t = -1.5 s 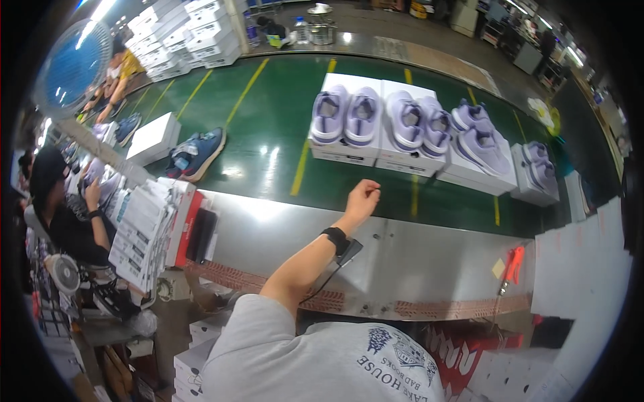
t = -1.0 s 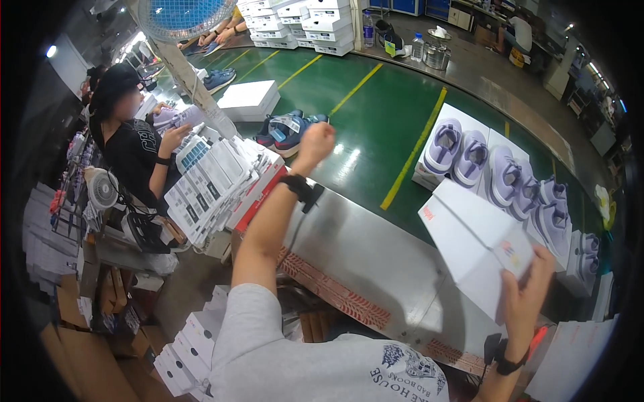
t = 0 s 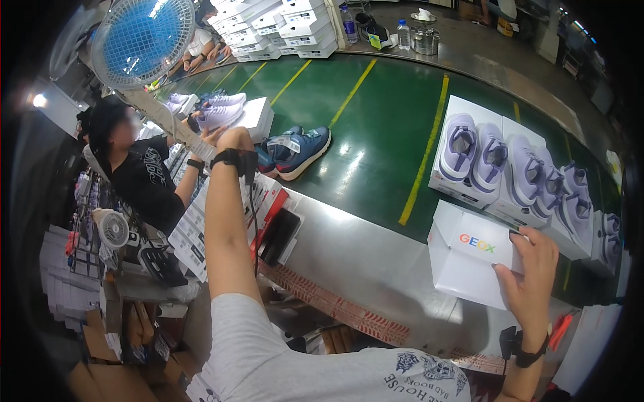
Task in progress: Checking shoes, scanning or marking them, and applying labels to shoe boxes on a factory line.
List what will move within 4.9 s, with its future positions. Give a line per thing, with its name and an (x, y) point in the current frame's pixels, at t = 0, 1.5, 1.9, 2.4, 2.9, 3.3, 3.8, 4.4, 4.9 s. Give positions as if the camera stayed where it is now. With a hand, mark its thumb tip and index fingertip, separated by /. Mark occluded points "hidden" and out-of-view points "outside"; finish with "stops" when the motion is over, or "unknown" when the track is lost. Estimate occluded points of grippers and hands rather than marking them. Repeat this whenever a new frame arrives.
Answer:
white GEOX shoe box: (475, 255) (482, 247) (494, 251) (495, 251) (497, 250) (500, 251) (502, 253) stops
white barcode label: hidden (484, 246) (485, 265) (486, 268) (489, 268) (493, 269) (495, 268) (499, 267) (507, 273)
teal sticker: hidden (473, 159) (469, 185) (474, 190) (483, 190) (490, 188) (486, 201) (479, 177) (474, 160)
left hand: (249, 158)/(246, 156) (458, 224)/(452, 172) (447, 238)/(457, 188) (452, 246)/(465, 195) (453, 246)/(468, 197) (461, 249)/(471, 195) (462, 249)/(477, 206) (472, 252)/(487, 189) (472, 218)/(462, 177)
right hand: (499, 270)/(517, 239) (488, 281)/(510, 255) (507, 275)/(518, 273) (507, 276)/(518, 275) (510, 275)/(520, 275) (514, 278)/(525, 277) (515, 276)/(526, 276) (521, 259)/(537, 228) (444, 277)/(478, 248)

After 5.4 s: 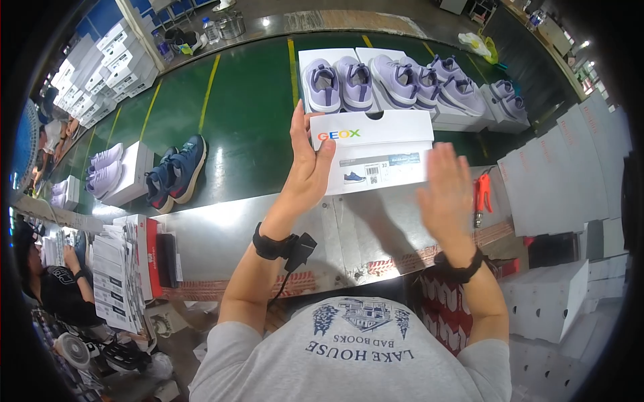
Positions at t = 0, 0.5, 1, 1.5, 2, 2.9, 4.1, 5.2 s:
white GEOX shoe box: (373, 151) (341, 166) (286, 181) (286, 181) (286, 181) (277, 176) (262, 188) (255, 89)
white barcode label: (379, 170) (345, 189) (291, 201) (291, 201) (291, 201) (285, 194) (274, 215) (287, 140)
teal sticker: (290, 98) (288, 120) (300, 133) (313, 153) (314, 156) (303, 151) (324, 172) (303, 129)
left hand: (331, 142)/(302, 105) (282, 143)/(271, 119) (282, 152)/(275, 138) (290, 155)/(288, 150) (291, 156)/(286, 151) (280, 154)/(273, 138) (200, 178)/(191, 164) (178, 175)/(178, 175)
right hand: (415, 190)/(423, 156) (366, 164)/(378, 120) (318, 140)/(322, 126) (332, 153)/(340, 153) (333, 153)/(342, 155) (322, 139)/(322, 127) (300, 191)/(315, 144) (438, 171)/(451, 167)

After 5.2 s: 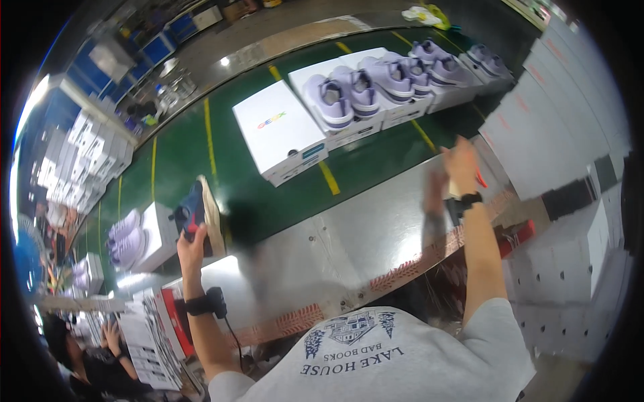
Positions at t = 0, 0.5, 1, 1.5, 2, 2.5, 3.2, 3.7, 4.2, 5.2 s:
white GEOX shoe box: (280, 131) (280, 131) (280, 131) (280, 131) (280, 131) (280, 131) (280, 131) (280, 131) (278, 156) (181, 229)
white barcode label: (300, 168) (300, 168) (300, 168) (300, 168) (300, 168) (300, 168) (300, 168) (300, 168) (300, 166) (212, 237)
teal sticker: (313, 152) (313, 152) (313, 152) (313, 152) (313, 152) (313, 152) (313, 152) (313, 152) (318, 148) (365, 127)
pair of navy sneakers: (199, 216) (239, 189) (271, 184) (289, 186) (276, 185) (274, 197) (255, 121) (276, 117) (310, 101) (310, 101)
orange air blow gun: (479, 178) (441, 196) (391, 261) (361, 293) (336, 316) (369, 250) (451, 179) (443, 192) stops
left hand: (202, 227)/(200, 226) (184, 214)/(211, 190) (216, 205)/(242, 188) (228, 196)/(255, 181) (223, 195)/(259, 174) (219, 200)/(245, 185) (265, 118)/(260, 113) (295, 126)/(285, 110) (276, 157)/(263, 150) (294, 217)/(295, 211)
right hand: (442, 154)/(453, 146) (448, 204)/(437, 200) (405, 266)/(387, 249) (380, 296)/(367, 267) (351, 319)/(344, 284) (388, 250)/(374, 233) (445, 184)/(460, 173) (383, 224)/(390, 207) (380, 224)/(385, 210) (328, 209)/(328, 204)

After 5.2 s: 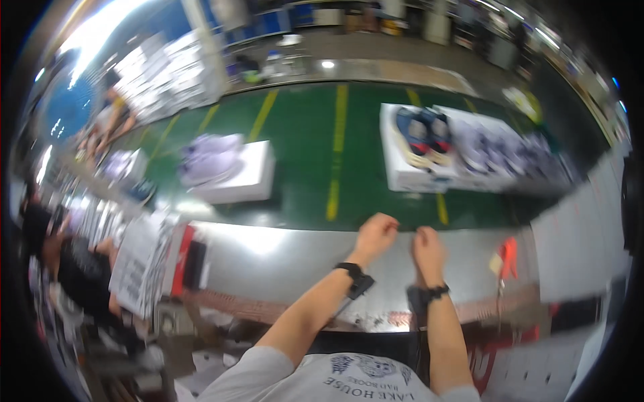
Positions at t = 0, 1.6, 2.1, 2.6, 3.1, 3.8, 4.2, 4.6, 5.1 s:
left hand: (393, 227)/(395, 223) (420, 227)/(418, 226) stops
right hand: (423, 235)/(423, 231) (446, 230)/(446, 230) (444, 232)/(444, 231) (442, 232)/(443, 232) (442, 232)/(442, 233) (445, 233)/(445, 231) stops

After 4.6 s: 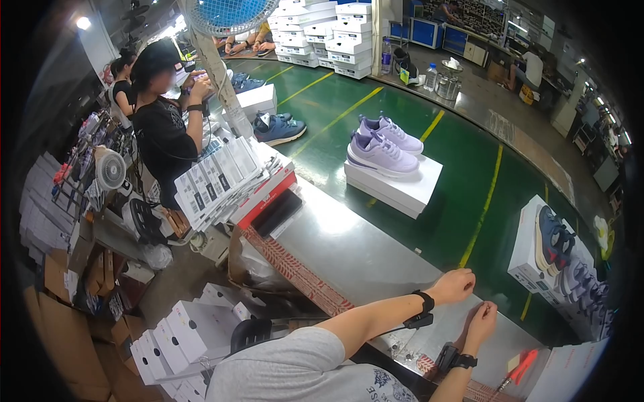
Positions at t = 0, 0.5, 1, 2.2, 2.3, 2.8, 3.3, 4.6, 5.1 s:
white GEOX shoe box: (395, 182) (395, 182) (395, 182) (395, 182) (395, 182) (395, 182) (395, 182) (442, 205) (467, 212)
left hand: (470, 287)/(469, 285) (469, 286)/(468, 285) (469, 286)/(468, 284) (467, 284)/(467, 283) (467, 283)/(467, 283) (466, 284)/(466, 283) (464, 281)/(464, 281) (386, 178)/(389, 182) (425, 177)/(423, 187)

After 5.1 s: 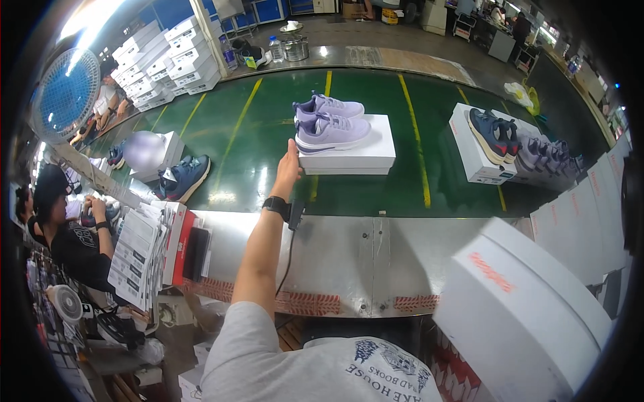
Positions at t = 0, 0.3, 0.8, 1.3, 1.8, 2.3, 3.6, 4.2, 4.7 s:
orange air blow gun: (506, 242) (506, 242) (506, 242) (512, 238) (488, 233) (484, 242) (507, 227) (512, 243) (512, 243)
pair of lavender sneakers: (331, 122) (330, 122) (317, 126) (348, 78) (401, 100) (429, 107) (355, 103) (380, 120) (390, 125)
white GEOX shoe box: (523, 307) (441, 256) (404, 259) stops
left hand: (290, 141)/(298, 150) (298, 118)/(290, 110) (299, 123)/(298, 114) (336, 85)/(336, 84) (374, 107)/(375, 99) (397, 119)/(405, 101) (363, 115)/(376, 109) (359, 117)/(365, 107) (364, 117)/(363, 102)
right hand: (551, 378)/(576, 364) (452, 323)/(479, 299) (465, 263)/(472, 249) (507, 245)/(517, 236) (485, 250)/(493, 222) (474, 263)/(485, 231) (500, 232)/(510, 220) (452, 279)/(467, 252) (411, 328)/(410, 292)

